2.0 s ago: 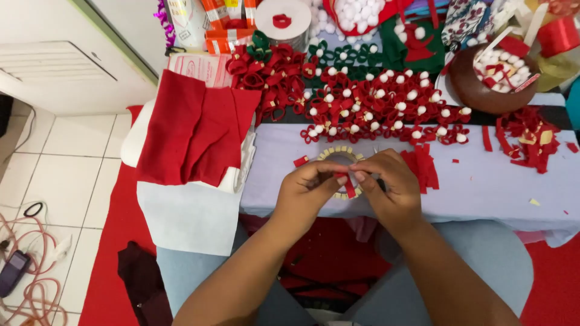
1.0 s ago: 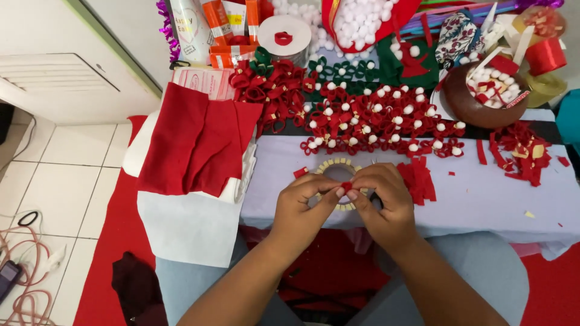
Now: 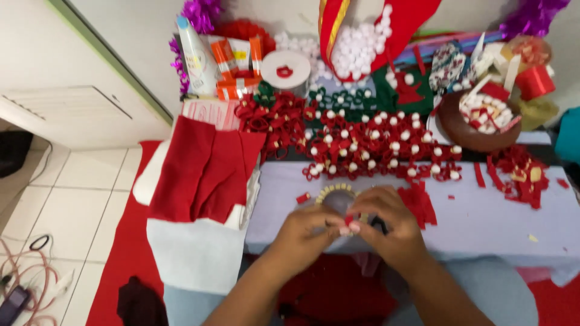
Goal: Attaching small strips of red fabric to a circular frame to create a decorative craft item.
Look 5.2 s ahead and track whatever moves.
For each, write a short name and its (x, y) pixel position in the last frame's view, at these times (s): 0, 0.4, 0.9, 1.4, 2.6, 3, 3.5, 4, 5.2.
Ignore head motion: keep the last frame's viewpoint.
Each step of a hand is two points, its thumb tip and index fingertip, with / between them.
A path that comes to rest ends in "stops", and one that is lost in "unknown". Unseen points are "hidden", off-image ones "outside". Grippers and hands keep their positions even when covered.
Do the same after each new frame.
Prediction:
small red felt strip: (349, 220) (347, 223) (342, 225) (346, 223) (332, 204) (330, 201) (331, 200) (327, 200) (340, 212)
left hand: (345, 229)/(348, 228) (342, 228)/(343, 226) (340, 231)/(343, 220) (347, 227)/(347, 222) (328, 206)/(333, 198) (326, 204)/(329, 198) (326, 202)/(331, 197) (321, 200)/(325, 199) (335, 213)/(337, 211)
right hand: (351, 222)/(350, 215) (348, 226)/(347, 220) (348, 223)/(352, 219) (349, 223)/(348, 219) (370, 197)/(371, 194) (363, 196)/(365, 194) (358, 192)/(361, 191) (357, 191)/(359, 193) (348, 219)/(350, 216)

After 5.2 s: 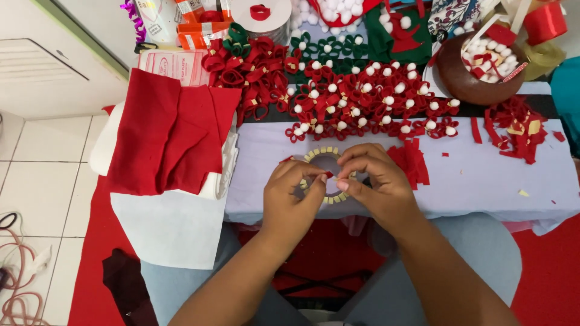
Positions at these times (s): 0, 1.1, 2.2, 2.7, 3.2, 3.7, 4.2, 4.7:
right hand: (337, 182)/(340, 178) (337, 175)/(340, 173) (338, 171)/(343, 172) (337, 169)/(342, 170) (337, 167)/(341, 168) (338, 171)/(349, 159) (337, 166)/(344, 166) (338, 165)/(347, 162)

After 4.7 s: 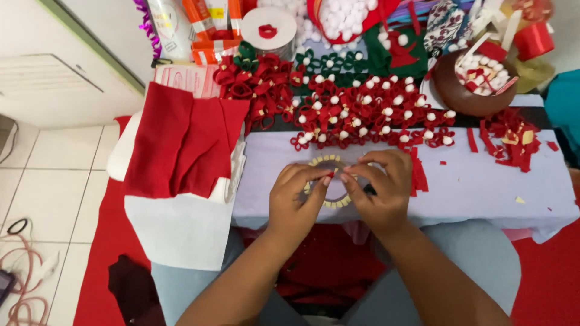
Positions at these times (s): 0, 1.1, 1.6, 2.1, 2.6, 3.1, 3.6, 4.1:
small red felt strip: (332, 174) (335, 182) (332, 180) (326, 168) (318, 168) (333, 175) (313, 168) (314, 169)
left hand: (325, 175)/(329, 170) (331, 183)/(335, 179) (329, 182)/(333, 179) (321, 173)/(325, 168) (311, 174)/(315, 169) (325, 180)/(330, 175) (308, 172)/(313, 168) (310, 170)/(313, 166)
right hand: (340, 171)/(348, 169) (340, 183)/(344, 180) (340, 177)/(345, 171) (527, 200)/(546, 194) (440, 281)/(469, 256) (425, 277)/(435, 258) (421, 187)/(468, 179) (334, 179)/(335, 176)

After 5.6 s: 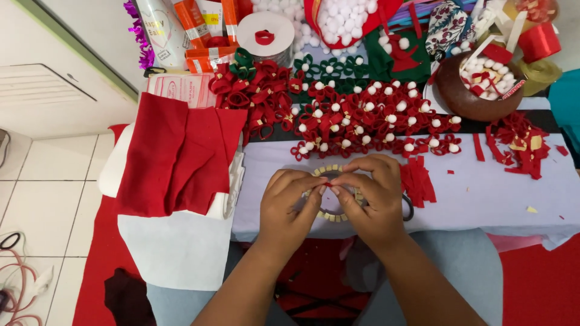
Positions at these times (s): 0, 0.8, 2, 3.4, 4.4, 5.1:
small red felt strip: (327, 184) (325, 180) (297, 173) stops
small red felt strip: hidden hidden hidden (416, 181) (346, 202) (344, 200)
left hand: (319, 183)/(325, 179) (319, 181)/(320, 175) (267, 167)/(277, 153) (301, 179)/(321, 174) (338, 195)/(348, 194) (340, 200)/(340, 192)
right hand: (333, 180)/(333, 180) (335, 179)/(333, 172) (526, 152)/(532, 138) (420, 181)/(426, 189) (348, 209)/(346, 209) (349, 198)/(352, 198)

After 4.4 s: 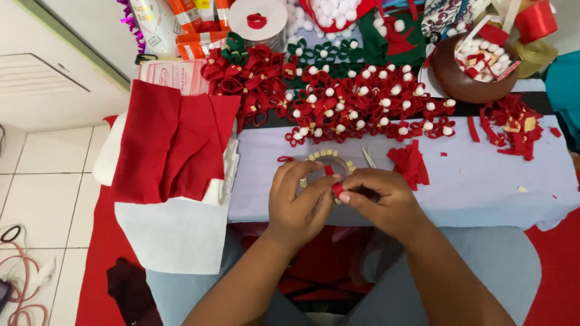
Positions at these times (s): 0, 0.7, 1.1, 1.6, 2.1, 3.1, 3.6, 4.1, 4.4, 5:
small red felt strip: (335, 186) (333, 183) (336, 182) (335, 181) (339, 184) (337, 178) (337, 177) (335, 177) (335, 179) (321, 171)
left hand: (327, 179)/(336, 177) (330, 184)/(330, 176) (333, 185)/(330, 174) (335, 185)/(334, 172) (334, 190)/(329, 177) (334, 182)/(333, 176) (332, 179)/(333, 175) (332, 179)/(334, 174) (332, 179)/(332, 177) (320, 172)/(320, 168)
right hand: (338, 193)/(336, 193) (338, 182)/(341, 181) (342, 181)/(344, 185) (340, 177)/(340, 180) (347, 185)/(343, 178) (346, 175)/(343, 178) (345, 176)/(344, 174) (347, 173)/(343, 175) (335, 181)/(337, 167) (367, 154)/(368, 152)

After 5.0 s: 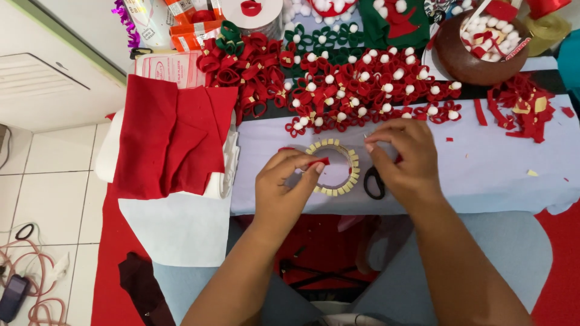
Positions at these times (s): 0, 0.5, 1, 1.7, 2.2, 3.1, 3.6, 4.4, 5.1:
small red felt strip: (321, 162) (319, 159) (302, 154) (315, 158) (329, 171) (331, 172) (333, 175) (331, 173) (337, 174)
left hand: (320, 164)/(320, 159) (321, 159)/(320, 157) (299, 157)/(304, 159) (312, 162)/(312, 163) (330, 173)/(329, 171) (332, 173)/(331, 170) (337, 176)/(335, 172) (336, 173)/(332, 164) (337, 176)/(336, 171)
right hand: (369, 143)/(370, 141) (356, 149)/(360, 148) (351, 150)/(354, 152) (349, 169)/(353, 163) (348, 174)/(345, 173) (340, 175)/(342, 174) (344, 173)/(344, 169) (343, 173)/(343, 171) (345, 170)/(352, 170)

